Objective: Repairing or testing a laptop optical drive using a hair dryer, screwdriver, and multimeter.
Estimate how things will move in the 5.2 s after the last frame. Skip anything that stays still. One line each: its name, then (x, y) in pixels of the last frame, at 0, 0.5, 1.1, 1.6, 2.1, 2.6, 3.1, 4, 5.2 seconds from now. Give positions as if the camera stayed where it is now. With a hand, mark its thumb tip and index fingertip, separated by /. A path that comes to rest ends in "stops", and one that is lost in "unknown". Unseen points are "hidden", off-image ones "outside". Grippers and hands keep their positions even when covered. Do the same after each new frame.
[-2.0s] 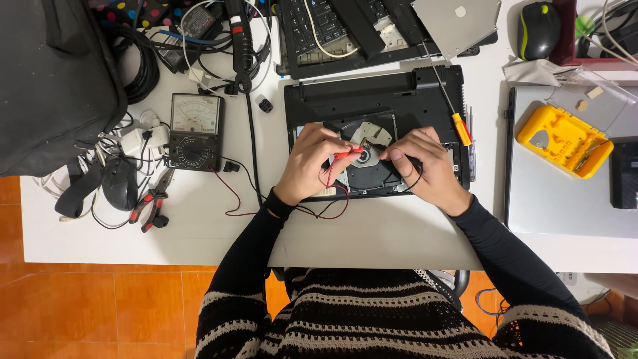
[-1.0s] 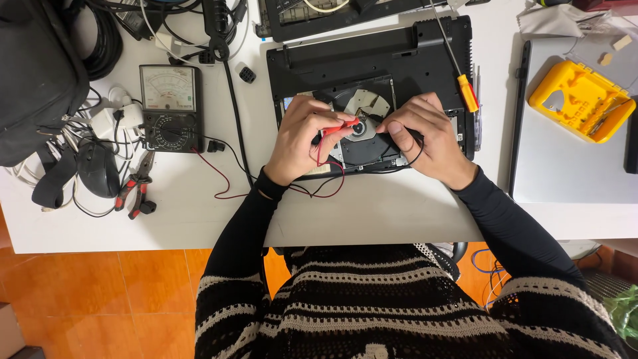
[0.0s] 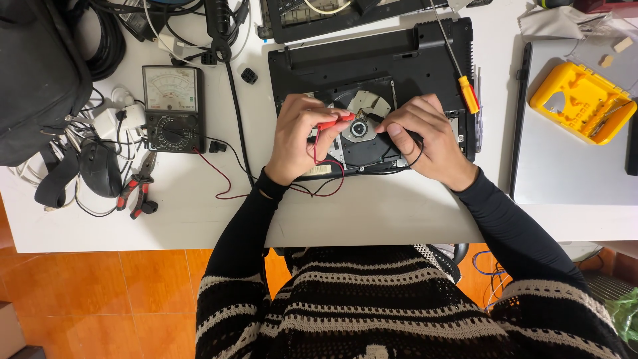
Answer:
left hand: (347, 122)/(330, 117) (354, 125)/(337, 121) (354, 127)/(338, 122) (353, 131)/(336, 126) stops

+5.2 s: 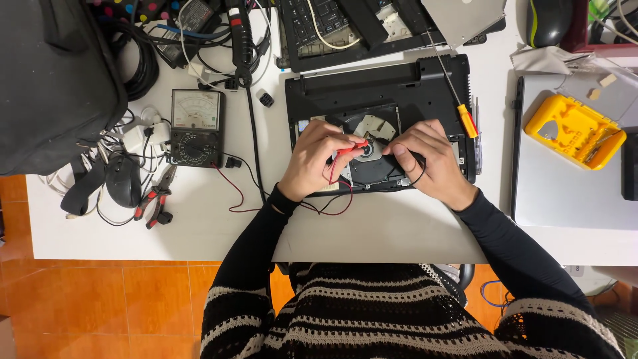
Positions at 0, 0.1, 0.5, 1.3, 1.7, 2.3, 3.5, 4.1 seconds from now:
left hand: (363, 152)/(346, 148) (363, 152)/(346, 148) (347, 138)/(337, 136) (357, 143)/(341, 140) (357, 144)/(341, 141) (359, 151)/(344, 147) stops

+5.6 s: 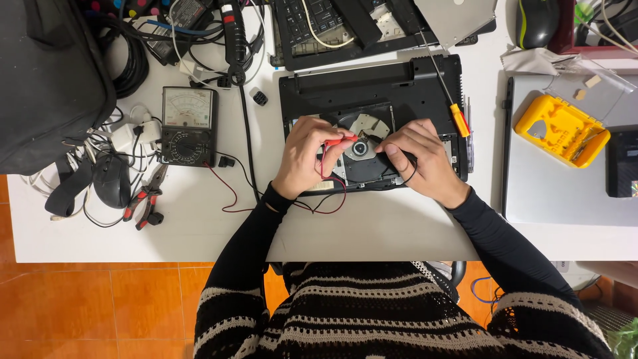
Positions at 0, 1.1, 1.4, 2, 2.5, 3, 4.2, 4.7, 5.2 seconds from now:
left hand: (352, 142)/(336, 135) (352, 143)/(338, 138) (353, 146)/(338, 141) (355, 151)/(339, 147) (357, 150)/(347, 145) (356, 150)/(346, 146) stops

